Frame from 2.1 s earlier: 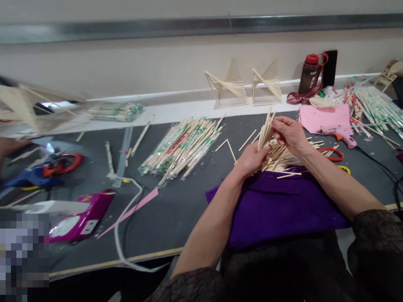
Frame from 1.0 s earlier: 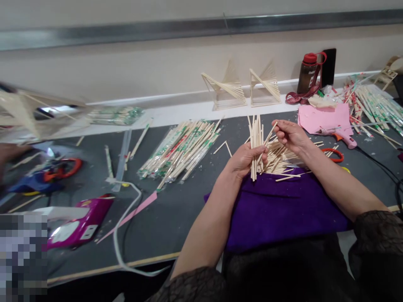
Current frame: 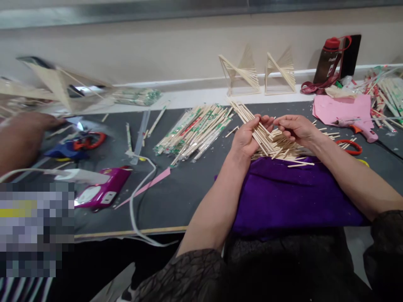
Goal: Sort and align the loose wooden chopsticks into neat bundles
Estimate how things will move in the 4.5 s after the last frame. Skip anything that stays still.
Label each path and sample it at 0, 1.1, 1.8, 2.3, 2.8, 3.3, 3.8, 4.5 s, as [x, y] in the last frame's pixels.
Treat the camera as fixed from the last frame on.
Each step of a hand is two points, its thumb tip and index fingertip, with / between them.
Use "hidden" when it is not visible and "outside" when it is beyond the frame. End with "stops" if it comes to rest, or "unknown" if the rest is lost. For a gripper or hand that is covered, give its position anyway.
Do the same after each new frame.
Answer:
bundle of bare wooden chopsticks: [255, 130] [249, 129] [257, 112] [256, 111] [257, 110] [255, 109] [255, 113] [261, 118]
left hand: [260, 118]/[260, 118] [249, 117]/[248, 118] [256, 95]/[264, 95] [267, 101]/[267, 105] [270, 100]/[267, 107] [273, 99]/[267, 107] [272, 107]/[266, 112] [273, 107]/[271, 113]
right hand: [277, 123]/[276, 124] [269, 133]/[271, 137] [283, 105]/[288, 118] [288, 111]/[289, 119] [286, 112]/[289, 120] [286, 113]/[290, 119] [280, 116]/[285, 124] [275, 115]/[285, 126]

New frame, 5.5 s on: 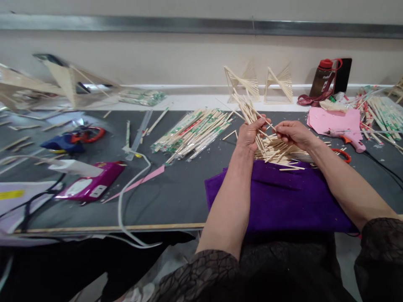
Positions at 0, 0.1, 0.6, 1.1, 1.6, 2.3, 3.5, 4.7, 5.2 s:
bundle of bare wooden chopsticks: [253, 120] [253, 118] [257, 111] [251, 110] [254, 110] [248, 111] [250, 120] [248, 126] [247, 127]
left hand: [267, 118]/[264, 118] [269, 120]/[266, 118] [274, 120]/[272, 118] [268, 115]/[266, 113] [271, 119]/[268, 116] [269, 112]/[263, 116] [270, 118]/[262, 121] [243, 116]/[247, 119] [243, 119]/[244, 120]
right hand: [276, 129]/[276, 132] [275, 132]/[276, 135] [276, 135]/[276, 135] [275, 131]/[274, 129] [274, 132]/[274, 134] [276, 127]/[275, 126] [274, 134]/[272, 136] [281, 129]/[279, 124] [282, 123]/[279, 125]

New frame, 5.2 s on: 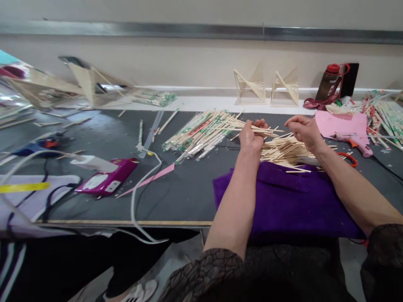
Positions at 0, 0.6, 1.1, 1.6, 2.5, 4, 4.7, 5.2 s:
bundle of bare wooden chopsticks: [254, 128] [260, 128] [258, 127] [262, 117] [258, 117] [256, 120] [258, 123] [259, 120]
left hand: [250, 121]/[252, 122] [268, 117]/[266, 124] [267, 116]/[266, 122] [280, 120]/[272, 122] [276, 118]/[269, 121] [271, 112]/[267, 114] [273, 117]/[267, 119] [278, 120]/[269, 119]
right hand: [289, 125]/[286, 128] [279, 139]/[278, 144] [284, 127]/[285, 132] [282, 137]/[282, 144] [280, 139]/[278, 144] [280, 132]/[280, 135] [276, 132]/[280, 137] [277, 137]/[277, 141]

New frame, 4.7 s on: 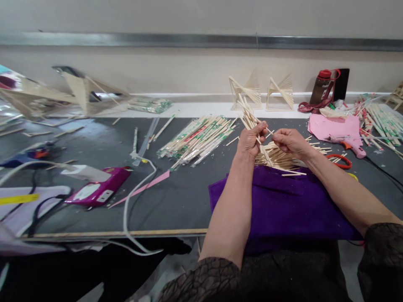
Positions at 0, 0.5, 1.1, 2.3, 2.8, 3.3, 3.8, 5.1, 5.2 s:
bundle of bare wooden chopsticks: [253, 128] [255, 125] [255, 122] [271, 125] [279, 132] [278, 137] [268, 136] [273, 134] [273, 135]
left hand: [269, 122]/[263, 123] [272, 124]/[264, 124] [274, 122]/[265, 122] [285, 128]/[281, 128] [291, 137]/[287, 132] [288, 140]/[287, 137] [279, 132]/[276, 133] [288, 136]/[282, 137] [288, 137]/[282, 137]
right hand: [271, 136]/[276, 141] [273, 141]/[273, 145] [275, 141]/[274, 142] [289, 115]/[288, 117] [287, 118]/[289, 122] [292, 114]/[295, 118] [327, 91]/[327, 102] [289, 119]/[289, 117] [295, 118]/[295, 114]

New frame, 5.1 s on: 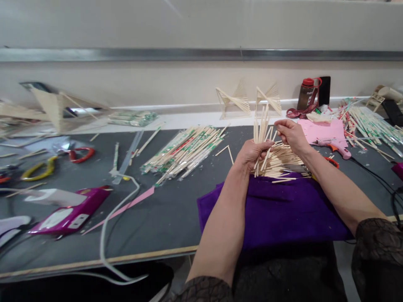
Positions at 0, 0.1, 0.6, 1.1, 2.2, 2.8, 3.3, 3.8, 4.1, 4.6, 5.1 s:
bundle of bare wooden chopsticks: [261, 143] [261, 143] [263, 145] [248, 140] [238, 133] [233, 125] [237, 135] [246, 139] [246, 139] [248, 139] [250, 140]
small packet of short sticks: [319, 118] [319, 118] [319, 118] [319, 118] [319, 118] [319, 118] [319, 118] [319, 118] [315, 114] stops
left hand: [276, 144]/[271, 144] [276, 144]/[270, 145] [277, 148]/[272, 148] [262, 136]/[261, 134] [257, 131]/[252, 133] [250, 128]/[246, 128] [245, 127]/[245, 129] [257, 133]/[257, 132] [258, 134]/[258, 133] [260, 135]/[260, 134] [262, 136]/[262, 136]
right hand: [276, 126]/[276, 125] [282, 125]/[282, 121] [275, 130]/[273, 131] [276, 134]/[277, 134] [264, 151]/[264, 155] [258, 152]/[257, 153] [292, 116]/[290, 117] [305, 129]/[304, 129] [312, 120]/[311, 124] [308, 113]/[307, 114] unknown

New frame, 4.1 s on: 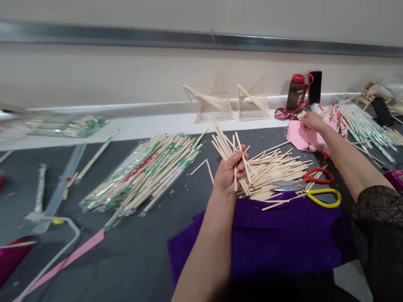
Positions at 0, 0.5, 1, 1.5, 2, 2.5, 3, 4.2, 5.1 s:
bundle of bare wooden chopsticks: [230, 158] [233, 158] [236, 159] [234, 157] [238, 159] [237, 158] [245, 161] [245, 164] [224, 156]
single wooden chopstick: [277, 146] [277, 146] [277, 146] [277, 146] [276, 147] [249, 150] [246, 171] [241, 159] hidden
left hand: [245, 150]/[245, 149] [248, 152]/[247, 150] [250, 153]/[250, 151] [248, 152]/[248, 148] [245, 151]/[246, 149] [250, 153]/[248, 147] [257, 154]/[255, 150] [256, 151]/[253, 151] [236, 145]/[235, 147]
right hand: [305, 123]/[304, 127] [301, 114]/[299, 115] unknown

